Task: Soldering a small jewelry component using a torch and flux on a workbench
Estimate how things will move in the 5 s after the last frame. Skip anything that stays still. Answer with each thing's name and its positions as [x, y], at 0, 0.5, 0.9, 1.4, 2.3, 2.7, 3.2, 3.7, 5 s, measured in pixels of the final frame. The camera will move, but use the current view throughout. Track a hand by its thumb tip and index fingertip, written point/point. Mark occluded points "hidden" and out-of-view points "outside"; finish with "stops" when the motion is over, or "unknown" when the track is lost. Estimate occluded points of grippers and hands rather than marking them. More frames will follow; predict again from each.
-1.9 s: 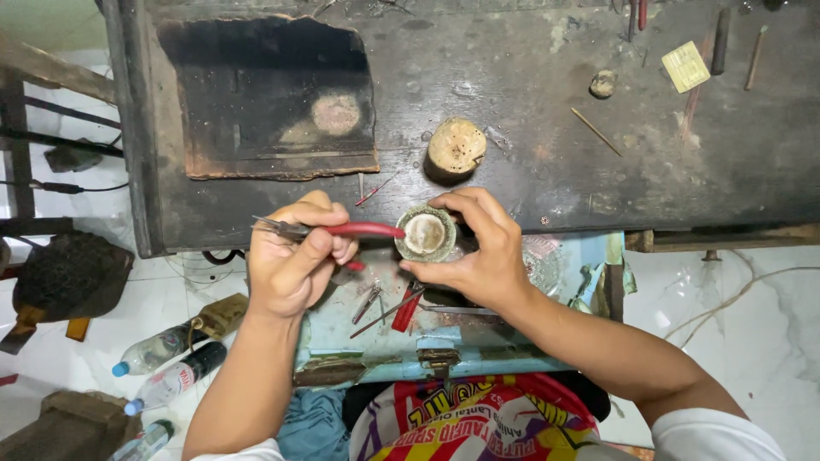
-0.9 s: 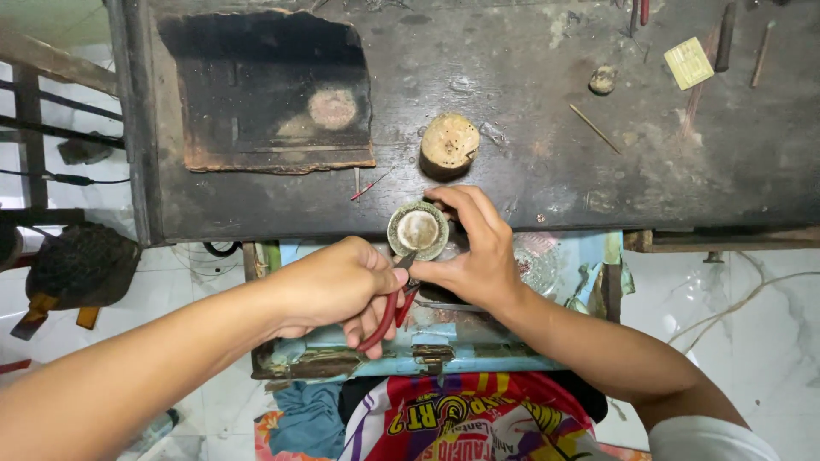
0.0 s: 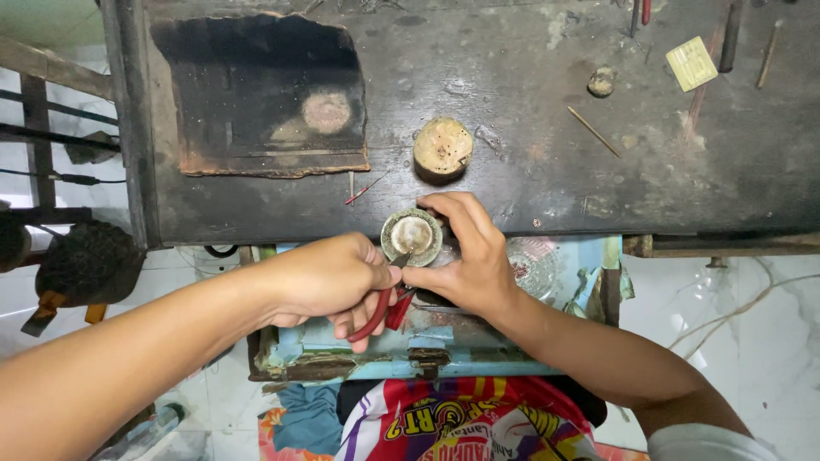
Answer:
red-handled pliers: [383, 301] [239, 205] [255, 198] [359, 231] [401, 332] stops
small green ceramic cup: [411, 238] [414, 237] [414, 236] [415, 230] [432, 223] [432, 216] [378, 159] [374, 158] [382, 167]
left hand: [393, 276]/[390, 310] [225, 161]/[256, 187] [305, 210]/[307, 203] [394, 252]/[394, 202] [419, 280]/[387, 213] [431, 253]/[414, 183] [402, 192]/[349, 134] [404, 187]/[349, 138] [407, 195]/[351, 148]
right hand: [391, 264]/[424, 203] [392, 267]/[426, 203] [391, 267]/[427, 201] [397, 262]/[439, 195] [411, 260]/[459, 191] [420, 258]/[466, 186] [507, 202]/[522, 172] [526, 191]/[538, 165] [522, 190]/[545, 175]

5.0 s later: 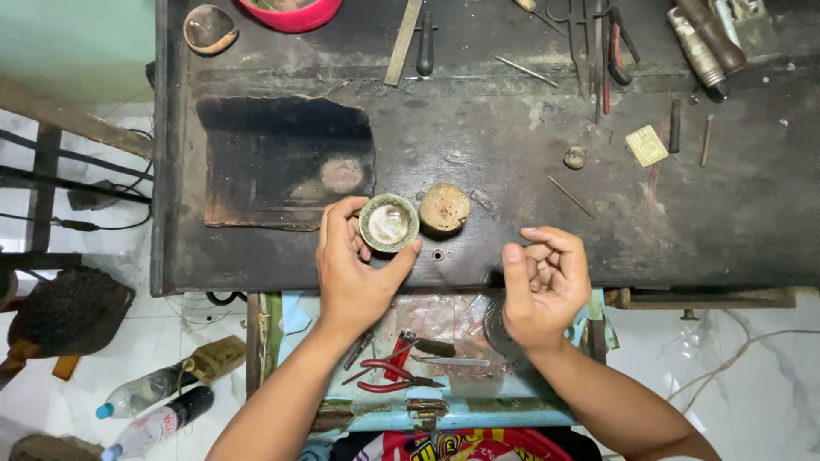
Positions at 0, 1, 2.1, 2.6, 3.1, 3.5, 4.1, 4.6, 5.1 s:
small green ceramic cup: [388, 223] [408, 267] [430, 265] stops
thin red-handled applicator: [374, 243] [374, 243] [374, 243] [381, 238] [389, 245] [408, 260] [411, 257] [415, 257] [415, 262]
tiny metal jewelry piece: [527, 276] [527, 276] [527, 276] [527, 276] [527, 276] [526, 281] [489, 235] [485, 241] [467, 247]
left hand: [410, 247]/[363, 206] [414, 299]/[395, 238] [357, 253]/[350, 247] [362, 257]/[357, 254] [370, 255]/[372, 244] [385, 262]/[393, 258] [398, 263]/[405, 259] stops
right hand: [511, 245]/[531, 233] [515, 239]/[526, 229] [619, 247]/[637, 233] [526, 288]/[540, 253] [525, 286]/[535, 256] [524, 283]/[530, 257] [491, 243]/[493, 227] [489, 245]/[489, 234] [469, 254]/[472, 241]

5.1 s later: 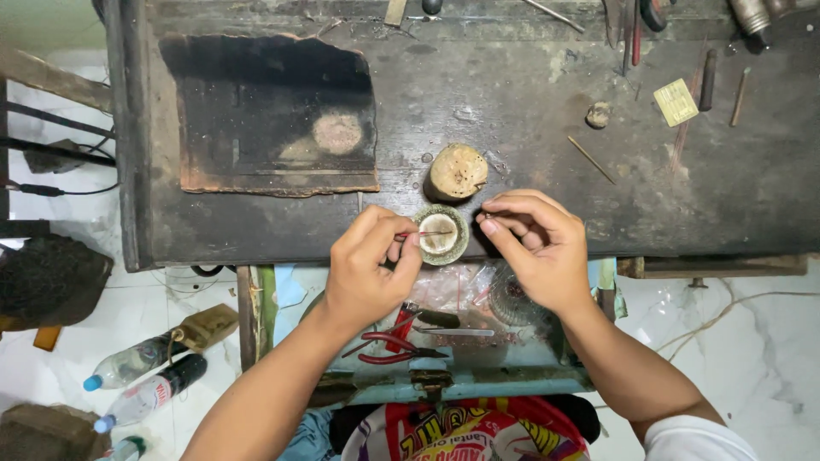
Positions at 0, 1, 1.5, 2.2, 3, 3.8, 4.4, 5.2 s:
tiny metal jewelry piece: [483, 215] [470, 235] [471, 235] [470, 235] [479, 222] [475, 224] [471, 233] [472, 235]
left hand: [411, 233]/[415, 233] [421, 245]/[428, 244] [423, 246]/[429, 243] [422, 246]/[429, 244] [406, 232]/[410, 230] [412, 237]/[417, 237] [420, 248]/[426, 247] [422, 245]/[429, 244]
right hand: [485, 223]/[488, 209] [474, 244]/[481, 224] [475, 245]/[481, 225] [471, 246]/[476, 233] [481, 232]/[486, 219] [477, 232]/[481, 220] [473, 244]/[477, 229] [475, 245]/[477, 231]

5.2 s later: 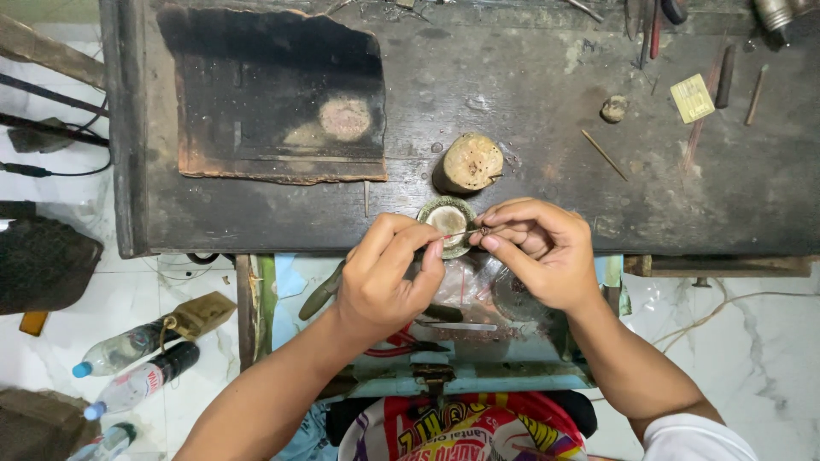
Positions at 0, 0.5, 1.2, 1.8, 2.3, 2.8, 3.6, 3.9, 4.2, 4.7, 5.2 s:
thin red-handled applicator: [456, 234] [457, 235] [437, 224] [436, 231] [452, 235] [458, 236] [436, 233] [435, 221] [435, 220] [438, 230] [448, 238]
left hand: [434, 238]/[442, 237] [435, 240]/[442, 237] [421, 226]/[423, 223] [422, 230]/[425, 231] [432, 239]/[438, 236] [434, 241]/[440, 237] [426, 234]/[431, 232] [421, 225]/[424, 222] [422, 226]/[426, 223] [424, 232]/[428, 231] [426, 240]/[431, 240]

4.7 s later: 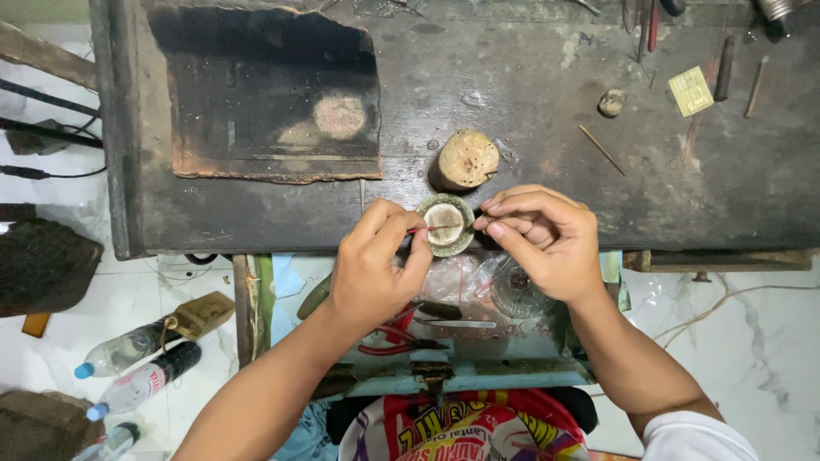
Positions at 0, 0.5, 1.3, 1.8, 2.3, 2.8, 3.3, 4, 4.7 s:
thin red-handled applicator: [434, 228] [444, 236] [452, 236] [453, 237] [446, 233] [428, 222] [427, 232] [434, 224] [436, 223]
tiny metal jewelry piece: [488, 218] [482, 227] [480, 231] [481, 231] [482, 230] [480, 231] [476, 198] [488, 148] hidden
left hand: [420, 230]/[424, 229] [422, 239]/[427, 239] [429, 240]/[436, 237] [429, 242]/[436, 238] [423, 240]/[429, 237] [411, 227]/[414, 225] [417, 255]/[414, 239] [422, 267]/[419, 249] [420, 273]/[421, 252]
right hand: [491, 226]/[493, 215] [482, 236]/[487, 222] [479, 241]/[486, 228] [481, 240]/[486, 226] [486, 237]/[485, 224] [482, 239]/[483, 226] [476, 206]/[479, 197] [490, 154]/[490, 139] [362, 121]/[336, 115]

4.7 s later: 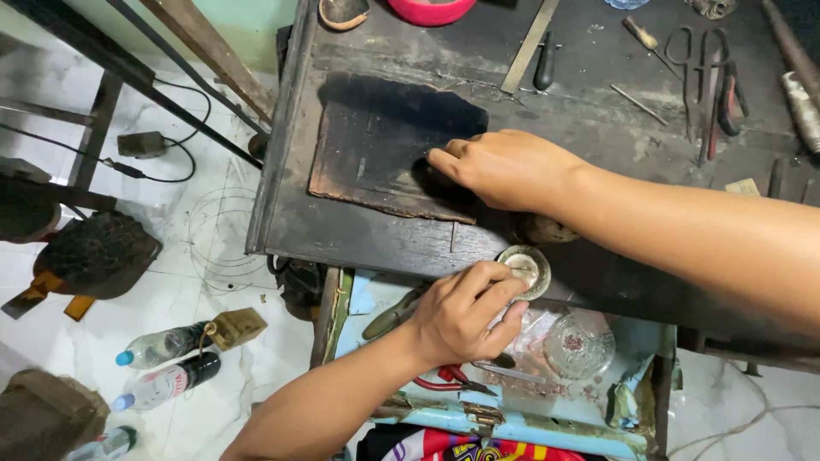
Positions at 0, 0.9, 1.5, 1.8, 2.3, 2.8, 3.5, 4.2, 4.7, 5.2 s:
silver metal tweezers: [509, 373] [509, 373] [509, 373] [525, 384] [446, 234] [392, 164] [426, 164] stops
left hand: [524, 303]/[526, 286] [492, 296]/[491, 292] [491, 376]/[495, 375] [503, 385]/[510, 382] [444, 249]/[451, 233] [373, 169]/[378, 166] [408, 169]/[413, 165] stops
right hand: [477, 176]/[455, 167] [660, 347]/[667, 341] [535, 387]/[530, 369] [546, 389]/[550, 384] [588, 359]/[596, 337] [634, 331]/[642, 329] stops

